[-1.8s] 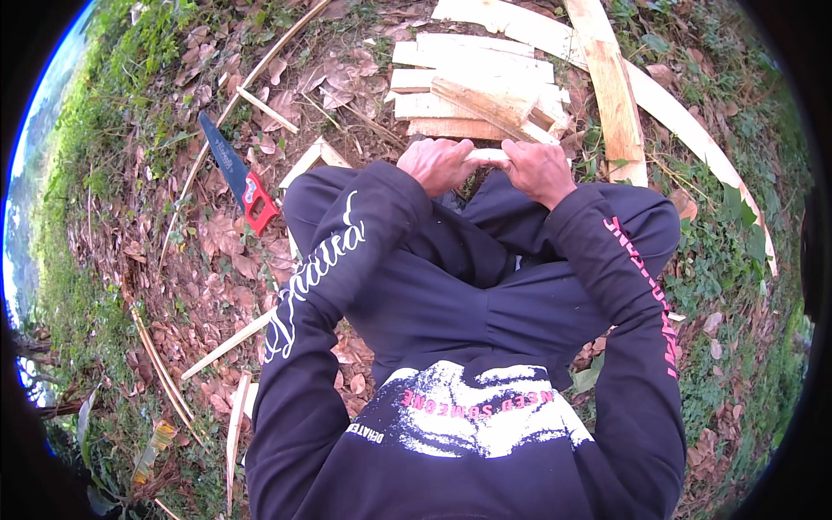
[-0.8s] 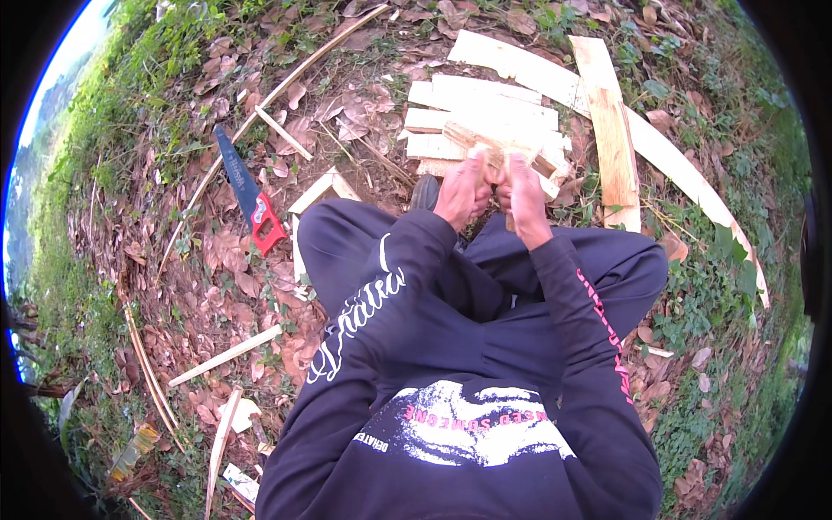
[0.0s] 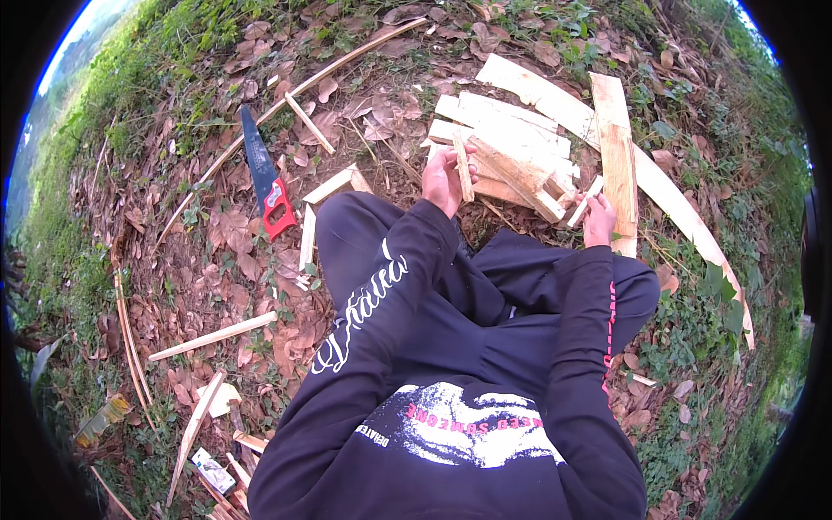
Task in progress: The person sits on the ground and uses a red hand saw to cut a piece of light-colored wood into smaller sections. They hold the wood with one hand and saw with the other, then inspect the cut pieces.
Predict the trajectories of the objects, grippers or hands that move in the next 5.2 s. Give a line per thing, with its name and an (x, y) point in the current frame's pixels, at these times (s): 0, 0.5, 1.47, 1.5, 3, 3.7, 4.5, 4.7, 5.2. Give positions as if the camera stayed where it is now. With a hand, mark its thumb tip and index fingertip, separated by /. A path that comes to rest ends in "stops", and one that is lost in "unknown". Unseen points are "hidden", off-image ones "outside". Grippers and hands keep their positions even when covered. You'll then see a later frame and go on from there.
short wooden stick: (463, 169) (456, 174) (475, 192) (479, 191) (558, 168) (633, 181) (615, 190) (610, 202) (600, 194)
left hand: (450, 151)/(469, 148) (448, 154)/(465, 155) (478, 179)/(479, 173) (480, 179)/(482, 172) (272, 312)/(268, 316) (288, 280)/(281, 278) (427, 166)/(417, 163) (437, 177)/(427, 179) (395, 179)/(408, 158)
right hand: (591, 197)/(591, 189) (582, 196)/(587, 193) (499, 210)/(495, 206) (504, 208)/(500, 206) (554, 188)/(554, 188) (630, 199)/(621, 189) (608, 209)/(604, 196) (607, 203)/(597, 199) (595, 220)/(592, 206)

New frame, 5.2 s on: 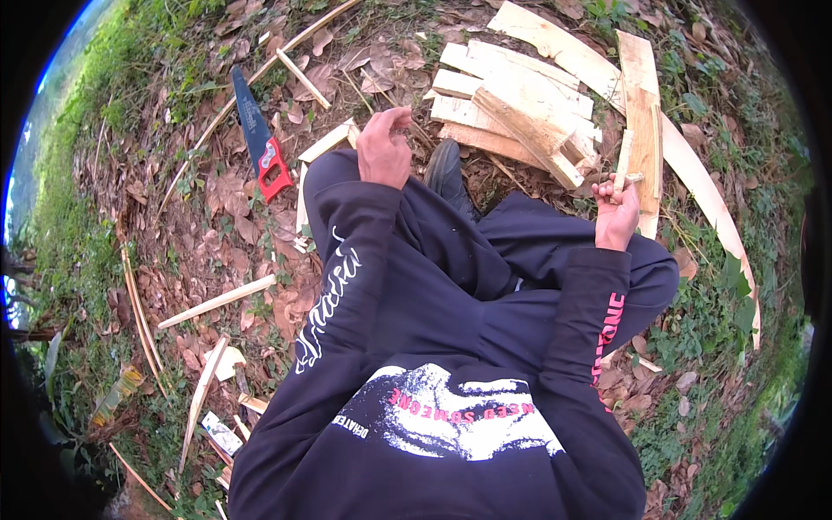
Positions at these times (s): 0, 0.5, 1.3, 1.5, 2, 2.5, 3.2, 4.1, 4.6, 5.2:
short wooden stick: (623, 164) (562, 161) (532, 176) (523, 179) stops
left hand: (391, 136)/(405, 113) (456, 137)/(461, 152) (534, 145)/(533, 117) (547, 159)/(530, 114) (594, 318)/(601, 235) (448, 192)/(546, 174) (455, 202)/(571, 213) (451, 210)/(576, 227) (432, 256)/(588, 263) (427, 281)/(573, 252)
right hand: (615, 192)/(613, 176) (575, 178)/(580, 164) (555, 197)/(539, 164) (557, 204)/(530, 177) (591, 218)/(549, 183) (632, 221)/(607, 175) (600, 258)/(539, 216) (594, 264)/(541, 229) (586, 301)/(556, 268) (610, 300)/(553, 241)

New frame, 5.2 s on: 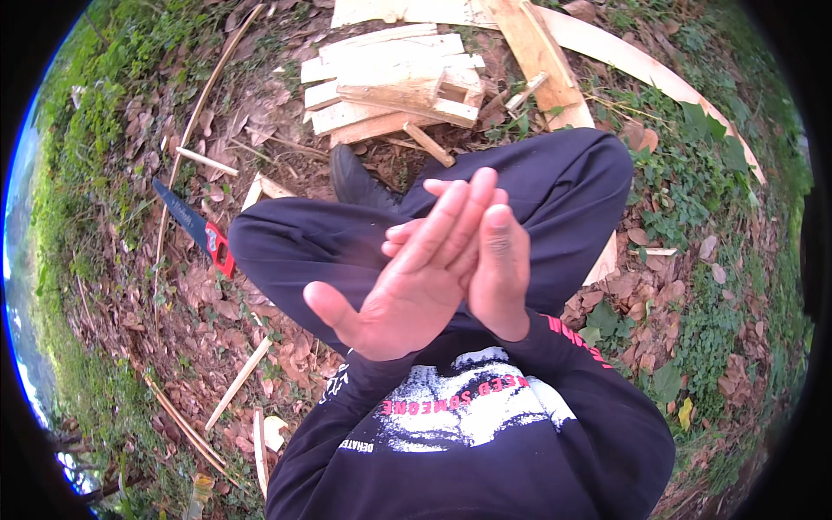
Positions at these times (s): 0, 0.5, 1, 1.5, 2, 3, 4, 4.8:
left hand: (291, 288)/(443, 185) (421, 324)/(436, 213) (379, 264)/(445, 196) (342, 203)/(339, 216) (360, 201)/(355, 211) (452, 234)/(483, 215) (465, 272)/(487, 258) (328, 163)/(344, 163)
right hand: (512, 211)/(427, 186) (469, 127)/(428, 111) (457, 160)/(427, 121) (443, 151)/(438, 182) (469, 142)/(452, 189) (500, 207)/(490, 353) (505, 233)/(494, 398) (633, 200)/(636, 190)

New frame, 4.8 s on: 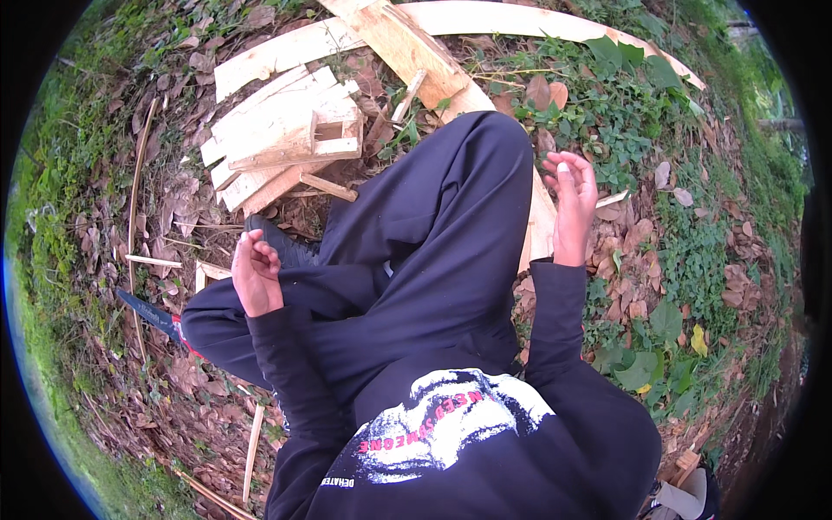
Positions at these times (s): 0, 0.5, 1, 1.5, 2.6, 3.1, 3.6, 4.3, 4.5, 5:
short wooden stick: (329, 187) (333, 186) (332, 191) (333, 198) (321, 194) (247, 210) (277, 200) hidden hidden hidden
wide tan wooden board with a narrow strip: (413, 55) (413, 55) (413, 55) (414, 52) (421, 25) (264, 79) (281, 131) (292, 163) (291, 170) (277, 169)
left hand: (242, 235)/(257, 230) (345, 186)/(332, 175) (346, 197)/(335, 194) (344, 200)/(335, 197) (332, 190)/(322, 192) (259, 203)/(245, 191) (287, 197)/(250, 183) (280, 180)/(263, 175) (292, 179)/(278, 167) (293, 177)/(274, 165)
right hand: (552, 169)/(555, 157) (518, 199)/(522, 191) (474, 88)/(478, 81) (447, 83)/(459, 54) (456, 56)/(457, 40) (351, 123)/(345, 81) (350, 150)/(336, 115) (349, 158)/(334, 138) (348, 159)/(327, 137) (341, 152)/(331, 129)

